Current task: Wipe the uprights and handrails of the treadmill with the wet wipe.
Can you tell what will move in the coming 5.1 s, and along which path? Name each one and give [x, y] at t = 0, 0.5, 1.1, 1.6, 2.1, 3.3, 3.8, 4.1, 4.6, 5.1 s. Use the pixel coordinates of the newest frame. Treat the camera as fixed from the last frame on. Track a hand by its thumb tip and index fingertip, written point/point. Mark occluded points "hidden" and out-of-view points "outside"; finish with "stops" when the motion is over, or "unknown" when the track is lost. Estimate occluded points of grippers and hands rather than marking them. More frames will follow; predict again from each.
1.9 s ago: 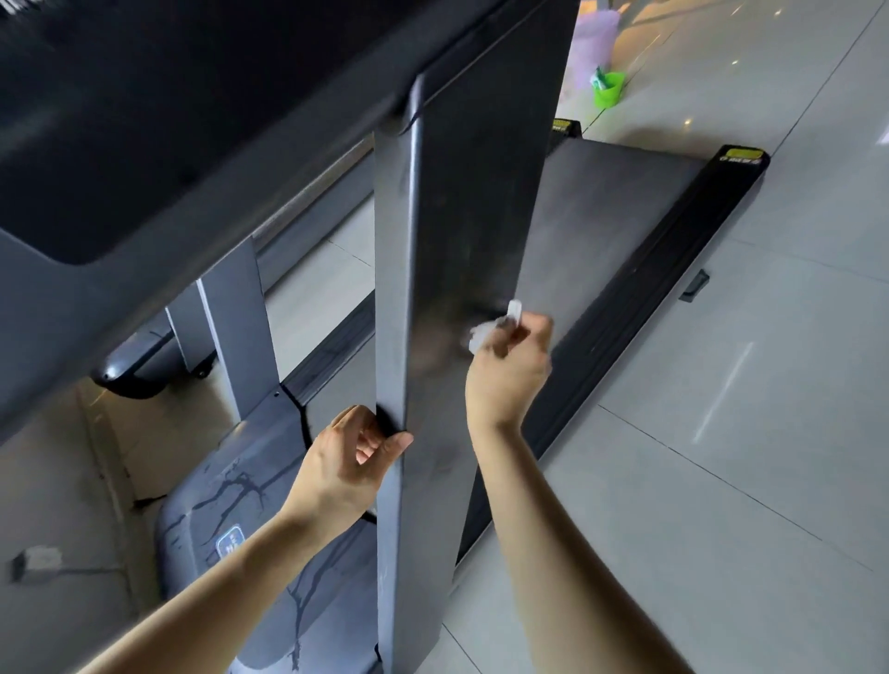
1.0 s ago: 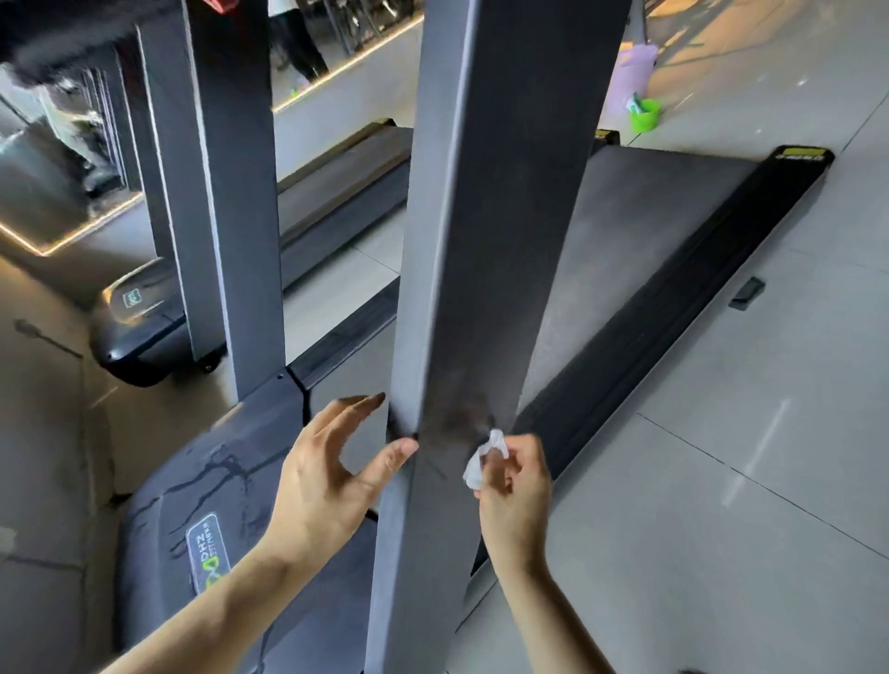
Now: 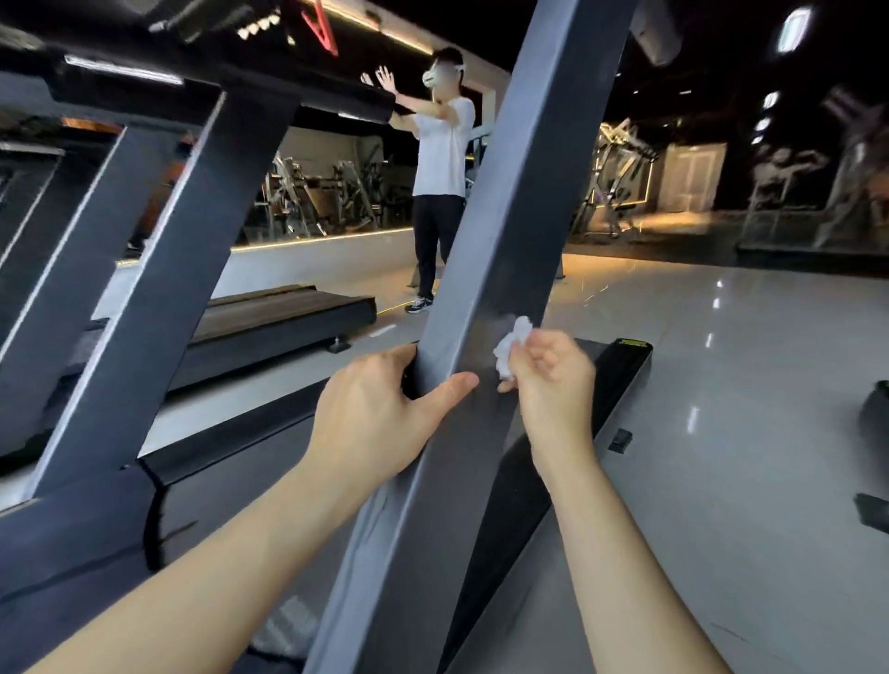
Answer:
white wet wipe: [511, 346] [525, 277] [488, 302] [487, 247] [396, 527] [440, 536] [448, 565] [491, 454] [516, 418] [472, 500]
left hand: [471, 369]/[434, 384] [470, 368]/[430, 389] [453, 367]/[438, 381] [448, 366]/[440, 363] [373, 467]/[393, 448] [392, 522]/[383, 452] [371, 522]/[380, 466] [376, 523]/[383, 467] [387, 520]/[381, 463] [377, 528]/[379, 481]
right hand: [516, 339]/[515, 341] [535, 271]/[521, 285] [504, 296]/[499, 299] [501, 228]/[502, 239] [407, 505]/[407, 510] [457, 525]/[452, 527] [465, 537]/[459, 555] [510, 450]/[501, 450] [522, 427]/[516, 415] [486, 480]/[485, 486]

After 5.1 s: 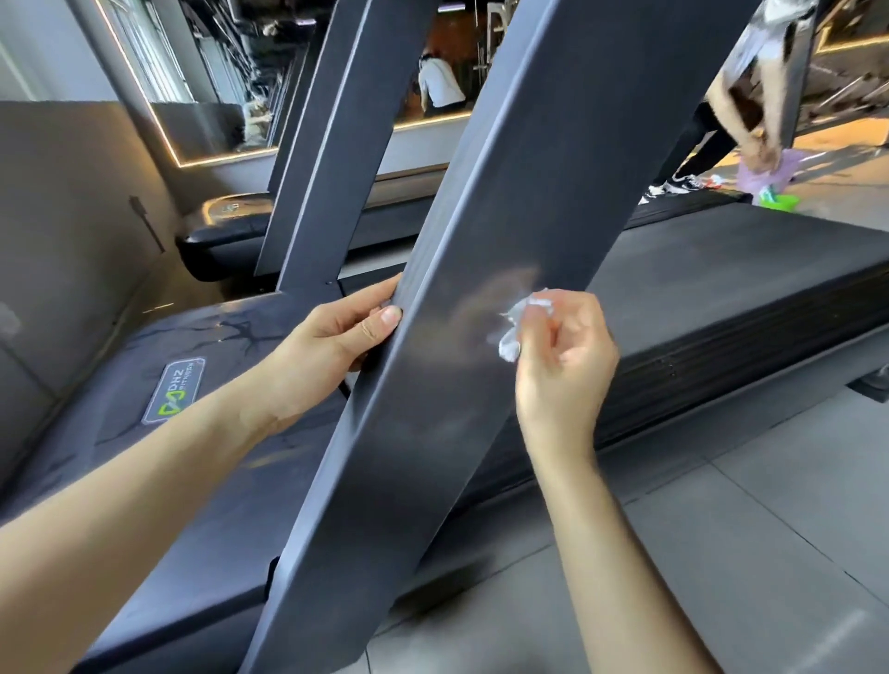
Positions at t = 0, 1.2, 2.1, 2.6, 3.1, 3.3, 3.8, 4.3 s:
white wet wipe: [518, 325] [448, 513] [387, 525] [343, 558] [337, 562] [394, 421] [342, 485] [274, 570]
left hand: [395, 311]/[418, 278] [329, 491]/[339, 422] [328, 489]/[338, 420] [332, 480]/[336, 419] [334, 482]/[340, 419] [334, 481]/[338, 419] [315, 480]/[336, 434] [297, 485]/[314, 464]
right hand: [543, 311]/[535, 312] [450, 517]/[455, 504] [408, 512]/[389, 531] [364, 536]/[344, 559] [347, 555]/[336, 585] [408, 417]/[401, 433] [357, 485]/[342, 509] [294, 573]/[285, 593]

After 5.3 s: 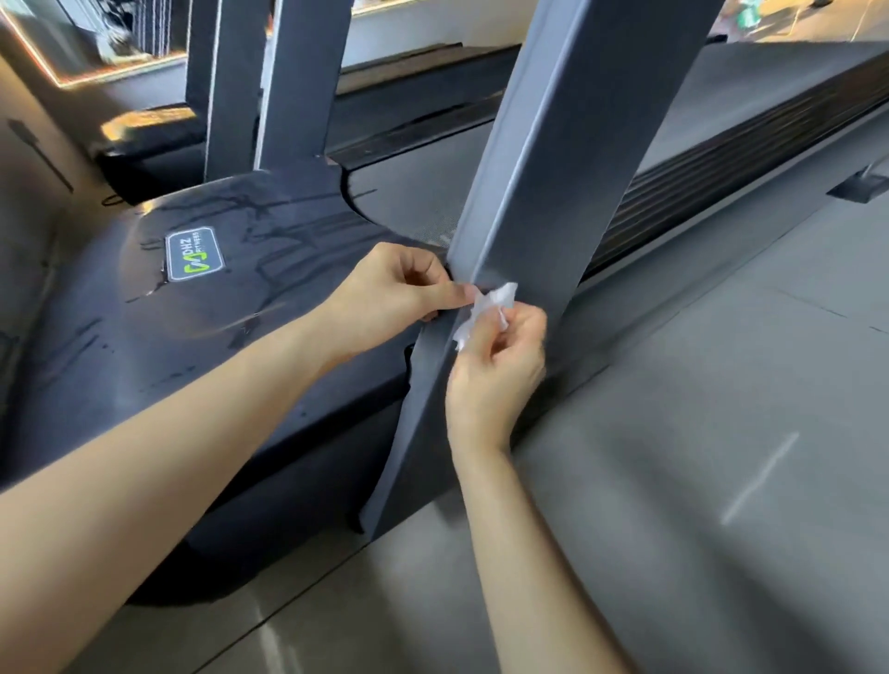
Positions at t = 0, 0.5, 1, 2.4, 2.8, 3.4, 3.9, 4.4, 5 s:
white wet wipe: [485, 310] [518, 298] [563, 258] [462, 478] [454, 477] [428, 463] [387, 521] [386, 498] [349, 507]
left hand: [480, 291]/[440, 311] [482, 294]/[446, 326] [481, 295]/[444, 328] [444, 372]/[414, 380] [440, 377]/[411, 386] [427, 394]/[404, 387] [423, 394]/[401, 384] [425, 396]/[398, 384] [411, 362]/[391, 364]
right hand: [500, 319]/[492, 322] [532, 306]/[525, 308] [576, 276]/[567, 271] [461, 485]/[452, 478] [463, 477]/[454, 474] [438, 465]/[432, 458] [399, 532]/[398, 522] [396, 492]/[397, 506] [377, 503]/[370, 513]

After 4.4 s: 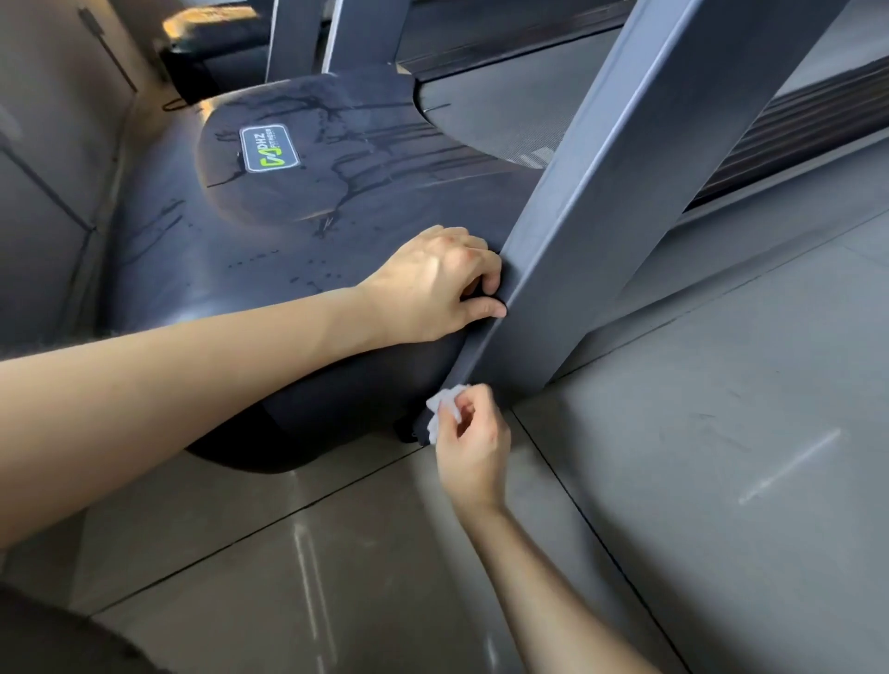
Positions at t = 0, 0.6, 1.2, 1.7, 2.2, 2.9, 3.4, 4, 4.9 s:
white wet wipe: [444, 409] [408, 412] [465, 339] [532, 194] [578, 111] [556, 157] [583, 106] outside outside
left hand: [501, 310]/[475, 295] [493, 273]/[471, 273] [465, 226]/[451, 231] [472, 222]/[459, 230] [472, 207]/[497, 209] [540, 173]/[532, 201] [542, 165]/[541, 182] outside outside
right hand: [453, 405]/[455, 417] [436, 411]/[426, 421] [484, 337]/[489, 332] [563, 211]/[552, 195] [597, 161]/[595, 107] [584, 196]/[567, 157] [613, 137]/[597, 110] [677, 48]/[655, 13] outside

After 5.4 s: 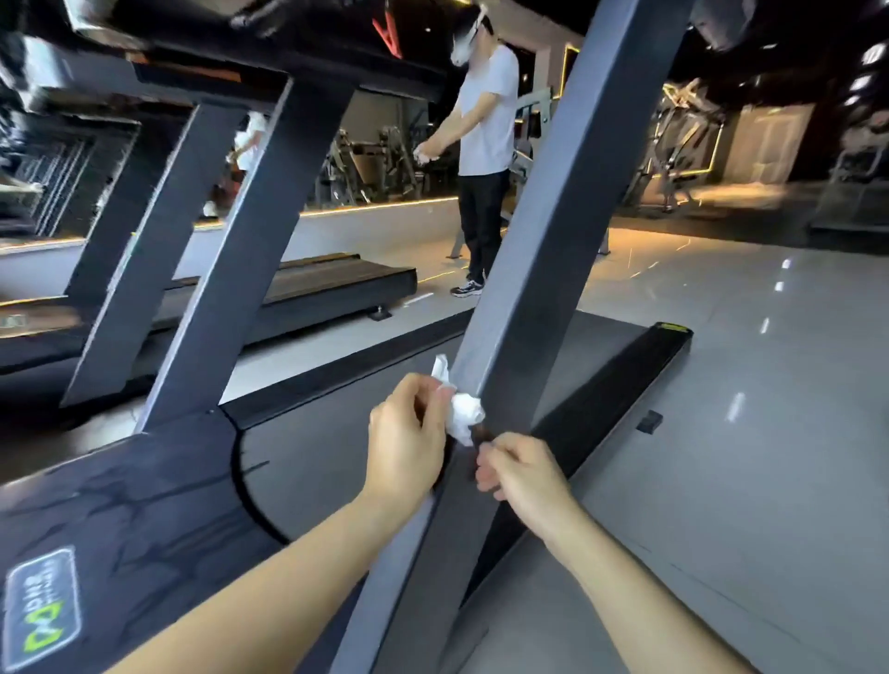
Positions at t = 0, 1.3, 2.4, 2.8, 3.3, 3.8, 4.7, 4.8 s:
white wet wipe: [458, 404] [502, 324] [506, 266] [564, 128] [617, 13] outside outside outside
left hand: [444, 388]/[446, 406] [496, 318]/[497, 335] [497, 264]/[501, 273] [548, 132]/[560, 129] [599, 21]/[615, 12] outside outside outside
right hand: [481, 449]/[480, 465] [565, 227]/[571, 240] [637, 123]/[628, 156] [648, 104]/[627, 145] [661, 50]/[638, 107] [673, 29]/[640, 94] outside outside

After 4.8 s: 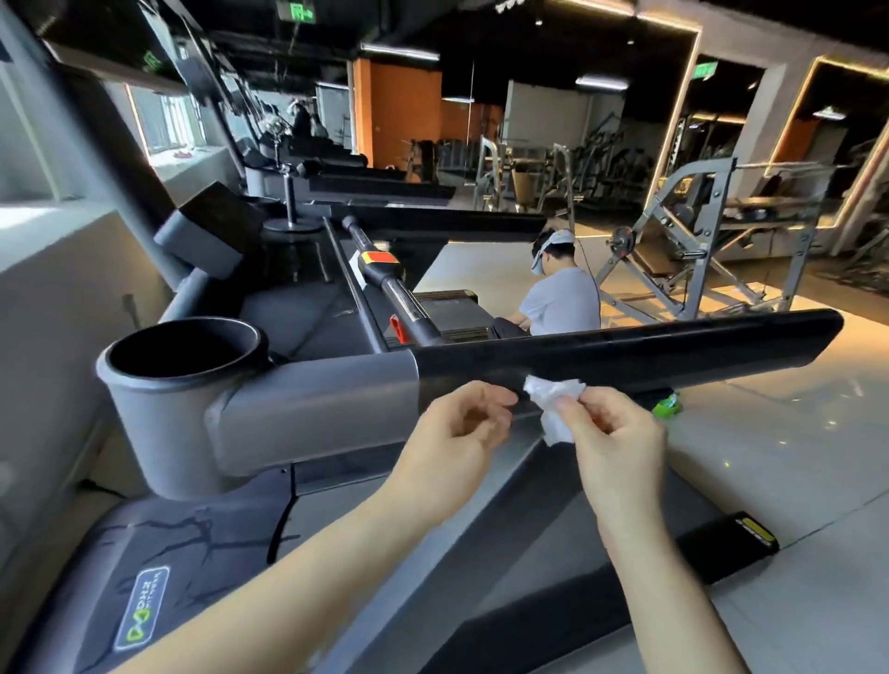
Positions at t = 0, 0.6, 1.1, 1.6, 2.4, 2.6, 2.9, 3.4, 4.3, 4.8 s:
white wet wipe: [554, 404] [251, 380] [477, 339] [374, 379] [450, 407] [352, 425] [337, 434] [283, 468] [551, 397] [560, 388]
left hand: [496, 419]/[518, 409] [213, 371]/[242, 358] [217, 381]/[236, 371] [193, 420]/[204, 363] [193, 437]/[206, 360] [177, 443]/[203, 363] [172, 444]/[203, 365] [166, 439]/[200, 361] [436, 386]/[411, 366] [441, 384]/[414, 365]
right hand: [558, 402]/[554, 402] [259, 375]/[264, 380] [489, 351]/[485, 349] [393, 387]/[384, 385] [457, 414]/[453, 415] [357, 434]/[354, 440] [348, 434]/[342, 442] [272, 481]/[268, 472] [557, 402]/[558, 401] [564, 396]/[558, 396]

